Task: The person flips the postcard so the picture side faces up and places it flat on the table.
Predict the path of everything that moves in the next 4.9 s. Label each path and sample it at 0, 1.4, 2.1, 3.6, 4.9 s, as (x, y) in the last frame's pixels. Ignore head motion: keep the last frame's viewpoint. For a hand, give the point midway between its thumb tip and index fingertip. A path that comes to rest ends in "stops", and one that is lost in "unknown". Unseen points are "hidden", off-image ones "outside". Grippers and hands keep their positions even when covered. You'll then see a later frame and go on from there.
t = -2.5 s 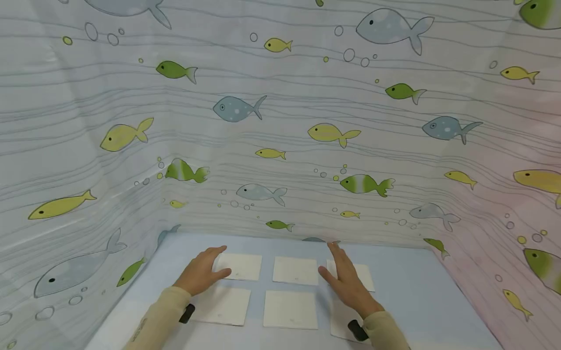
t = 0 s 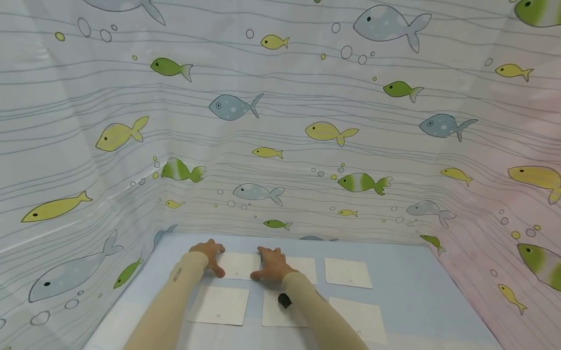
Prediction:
left hand: (218, 265) (211, 258) (211, 258) (214, 253) (210, 262)
right hand: (249, 264) (245, 261) (250, 249) (250, 251) (243, 264)

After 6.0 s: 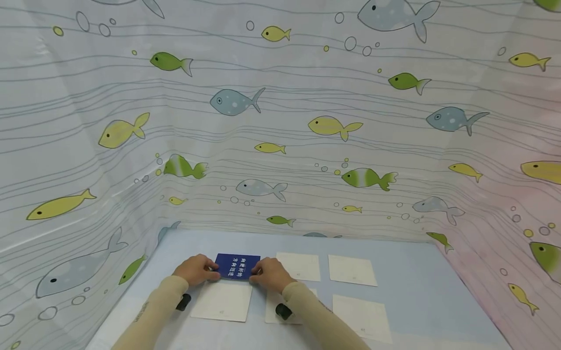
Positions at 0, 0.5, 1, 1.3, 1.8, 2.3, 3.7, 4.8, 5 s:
left hand: (212, 275) (211, 273) (212, 271) (212, 271) (212, 272) (213, 272) (203, 281) (203, 294) (202, 292)
right hand: (245, 279) (245, 277) (245, 274) (245, 275) (245, 275) (246, 274) (242, 279) (241, 300) (240, 299)

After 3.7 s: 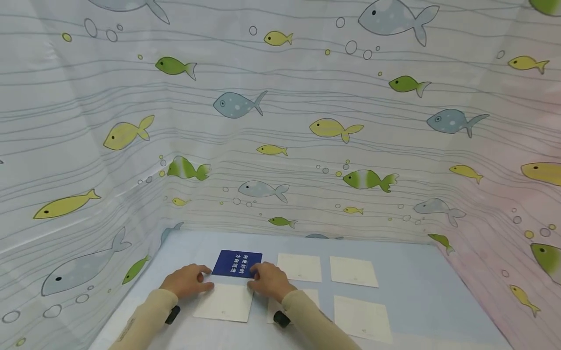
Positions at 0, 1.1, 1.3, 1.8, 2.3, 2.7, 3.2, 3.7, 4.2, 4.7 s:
red MONEY postcard with white back: (224, 301) (224, 301) (224, 301) (224, 299) (225, 298) (225, 298) (224, 297) (225, 295) (224, 292) (223, 285)
left hand: (205, 282) (205, 294) (204, 292) (203, 292) (201, 291) (199, 291) (199, 288) (199, 286) stops
right hand: (244, 280) (243, 301) (242, 300) (241, 299) (240, 293) (241, 292) (241, 297) (242, 294) (240, 290) (238, 288)

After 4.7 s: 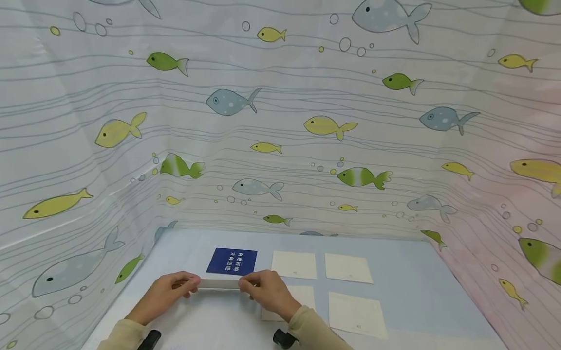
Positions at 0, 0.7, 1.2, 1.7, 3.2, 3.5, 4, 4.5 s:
red MONEY postcard with white back: (218, 283) (214, 293) (216, 302) stops
left hand: (194, 281) (187, 297) (185, 313) (188, 319) (192, 313) (191, 315) (191, 312) (195, 304)
right hand: (233, 286) (226, 301) (225, 316) (225, 323) (227, 318) (227, 320) (227, 318) (229, 315)

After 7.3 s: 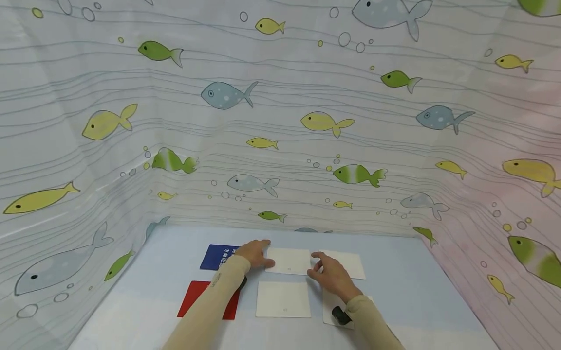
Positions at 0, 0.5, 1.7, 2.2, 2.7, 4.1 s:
right hand: (304, 266) (298, 259) (299, 259) (301, 257) (302, 254) (303, 259)

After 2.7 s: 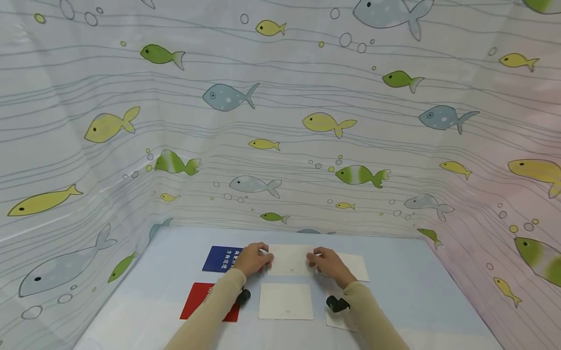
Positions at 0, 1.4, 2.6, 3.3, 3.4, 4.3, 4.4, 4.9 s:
left hand: (266, 255) (271, 258) (267, 278) (266, 273) stops
right hand: (305, 256) (305, 261) (301, 281) (300, 277) stops

